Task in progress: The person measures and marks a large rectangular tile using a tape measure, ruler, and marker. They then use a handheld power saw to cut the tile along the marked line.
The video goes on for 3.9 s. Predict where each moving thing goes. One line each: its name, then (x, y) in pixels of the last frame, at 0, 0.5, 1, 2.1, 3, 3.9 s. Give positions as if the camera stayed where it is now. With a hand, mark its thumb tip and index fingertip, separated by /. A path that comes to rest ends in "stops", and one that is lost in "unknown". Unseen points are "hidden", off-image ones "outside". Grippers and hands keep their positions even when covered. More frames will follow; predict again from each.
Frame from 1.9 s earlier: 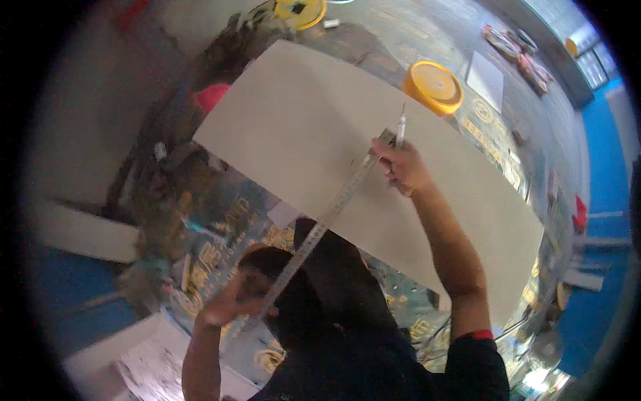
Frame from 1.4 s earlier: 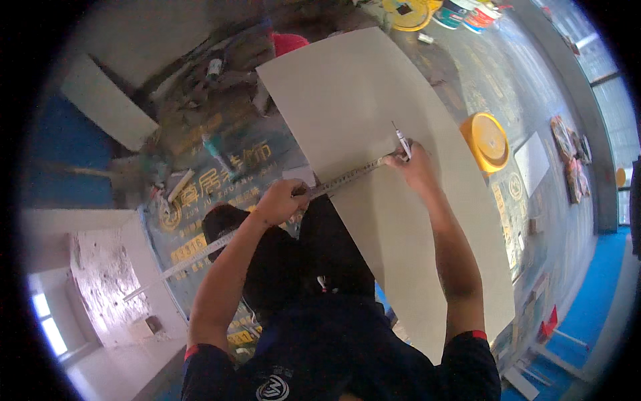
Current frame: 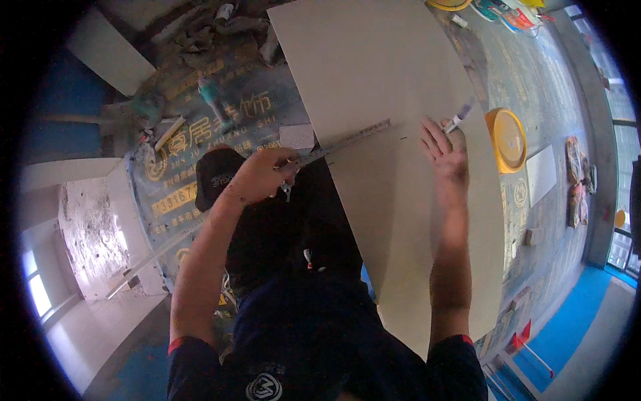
long steel ruler: (205, 221) (196, 213) (227, 194) (231, 199) (156, 123) (187, 66)
white marker pen: (457, 119) (382, 138) (436, 145) (430, 168) (462, 130) (382, 20)
left hand: (291, 170)/(296, 166) (288, 174)/(291, 170) (316, 162)/(314, 164) (316, 164)/(316, 165) (258, 65)/(258, 66) (271, 26)/(270, 29)
right hand: (445, 149)/(450, 121) (376, 141)/(376, 129) (423, 135)/(425, 121) (405, 149)/(407, 145) (437, 106)/(434, 105) (362, 11)/(364, 12)

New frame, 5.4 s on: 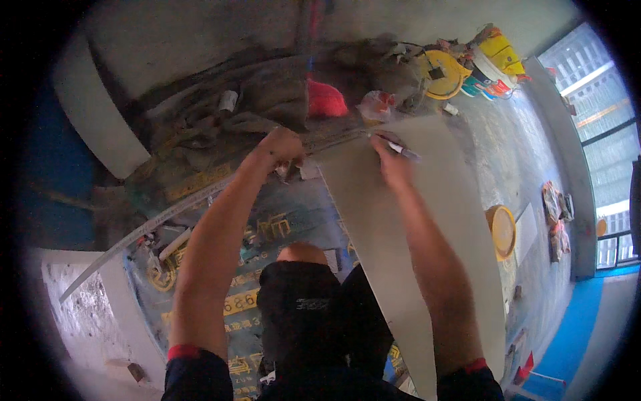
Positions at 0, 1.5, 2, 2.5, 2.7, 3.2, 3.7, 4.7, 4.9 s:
long steel ruler: (215, 187) (395, 312) (391, 272) (397, 249) (393, 246) (396, 251) (406, 265) (381, 251) (399, 257)
white marker pen: (397, 147) (487, 372) (463, 392) (434, 393) (440, 382) (440, 378) (445, 378) stops
left hand: (297, 161)/(296, 161) (381, 311)/(390, 304) (345, 221)/(365, 205) (366, 217)/(357, 182) (378, 231)/(367, 189) (384, 234)/(368, 184) (385, 240)/(371, 183) unknown
right hand: (375, 140)/(375, 137) (472, 360)/(478, 353) (449, 384)/(459, 374) (429, 381)/(440, 372) (436, 376)/(441, 370) (433, 375)/(438, 367) (436, 374)/(442, 366) (438, 374)/(437, 369) (440, 370)/(439, 364)

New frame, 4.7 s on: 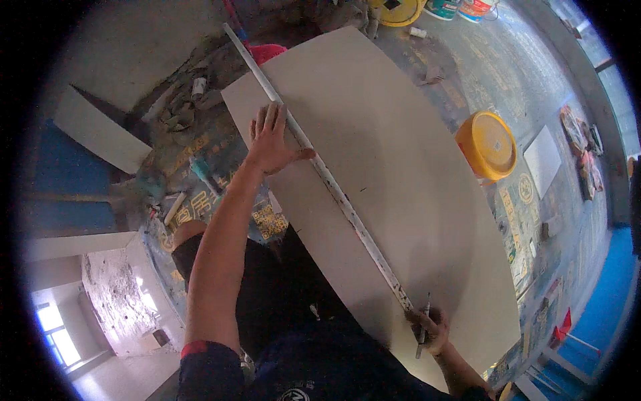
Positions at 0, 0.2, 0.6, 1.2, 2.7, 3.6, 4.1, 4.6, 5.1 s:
long steel ruler: (324, 172) (321, 169) (322, 164) (319, 166) hidden hidden (300, 147) (310, 157) (315, 165)
white marker pen: (424, 329) (423, 330) (425, 327) (425, 332) (403, 210) (291, 65) (283, 66) (325, 114) (386, 215)
right hand: (414, 324)/(414, 317) (415, 318)/(415, 310) (416, 323)/(415, 313) (413, 326)/(415, 312) (385, 193)/(382, 179) (276, 67)/(279, 67) (267, 68)/(275, 69) (306, 114)/(311, 111) (364, 205)/(362, 197)

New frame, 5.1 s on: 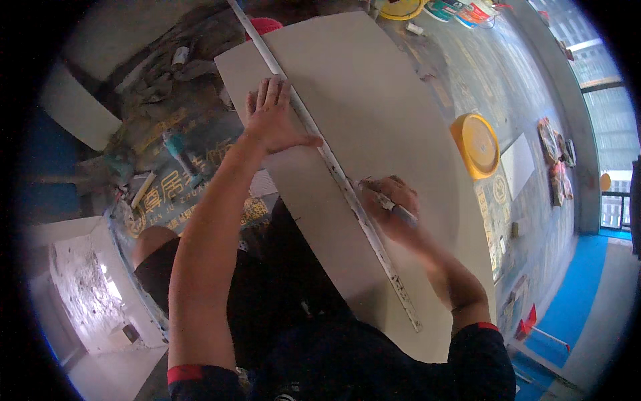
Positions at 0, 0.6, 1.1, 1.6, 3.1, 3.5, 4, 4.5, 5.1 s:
long steel ruler: (322, 148) (327, 153) (344, 109) (421, 141) (462, 243) (478, 173) (423, 186) (381, 156) (362, 168)
white marker pen: (391, 206) (393, 248) (394, 266) (391, 215) (263, 311) (469, 273) (351, 259) (284, 210) (274, 211)
left hand: (317, 145)/(283, 80) (310, 139)/(281, 80) (318, 120)/(300, 80) (322, 117)/(338, 95) (403, 173)/(410, 173) (392, 171)/(410, 143) (386, 155)/(403, 140) (379, 168)/(407, 146) (314, 193)/(379, 160)
right hand: (368, 194)/(367, 186) (381, 242)/(381, 225) (383, 264)/(388, 244) (396, 206)/(408, 191) (270, 316)/(284, 317) (460, 271)/(472, 275) (335, 252)/(348, 258) (270, 212)/(292, 226) (259, 219)/(268, 230)

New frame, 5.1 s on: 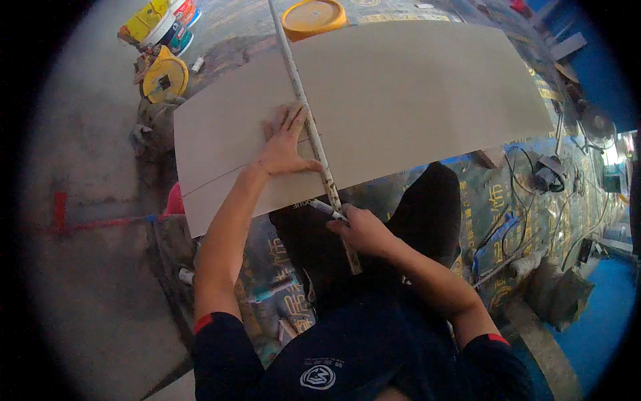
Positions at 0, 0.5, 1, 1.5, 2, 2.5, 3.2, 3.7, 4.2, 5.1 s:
long steel ruler: (311, 125) (311, 129) (311, 127) (312, 129) (308, 129) (307, 127) (307, 133) (279, 133) (264, 121) (264, 121)
white marker pen: (329, 211) (328, 213) (329, 213) (335, 212) (413, 153) (352, 162) (370, 207) (365, 180) (343, 171) (339, 174)
right hand: (332, 225)/(345, 221) (330, 227)/(345, 222) (330, 228)/(344, 222) (334, 227)/(351, 224) (393, 145)/(384, 157) (335, 154)/(334, 140) (354, 204)/(358, 202) (343, 164)/(348, 153) (328, 160)/(336, 153) (328, 162)/(333, 152)

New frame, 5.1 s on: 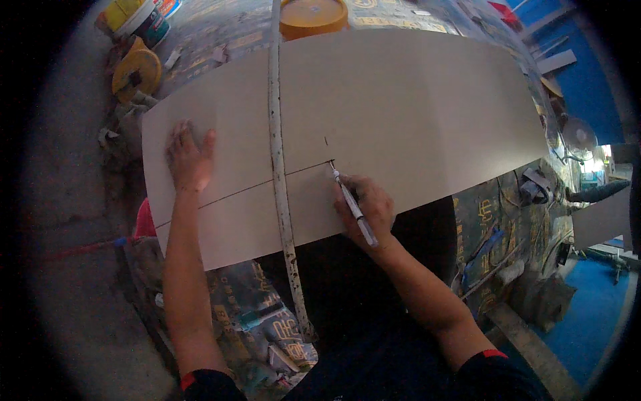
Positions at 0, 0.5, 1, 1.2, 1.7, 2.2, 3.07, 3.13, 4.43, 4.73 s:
long steel ruler: (277, 150) (277, 150) (277, 150) (277, 150) hidden hidden (323, 4) (343, 8) hidden (497, 31)
white marker pen: (354, 208) (358, 208) (349, 213) (342, 208) (334, 196) (462, 281) (466, 252) (466, 252) (567, 137) (574, 175)
left hand: (211, 134)/(185, 122) (211, 133)/(184, 122) (205, 142)/(179, 133) (207, 140)/(190, 128) (261, 96)/(257, 80) (262, 71)/(252, 64) (250, 42)/(239, 52) (269, 50)/(257, 61) unknown
right hand: (340, 193)/(347, 182) (339, 193)/(349, 183) (329, 204)/(337, 187) (330, 200)/(333, 176) (330, 181)/(331, 165) (448, 267)/(444, 248) (463, 251)/(454, 247) (469, 234)/(459, 235) (561, 132)/(553, 117) (570, 167)/(559, 158)

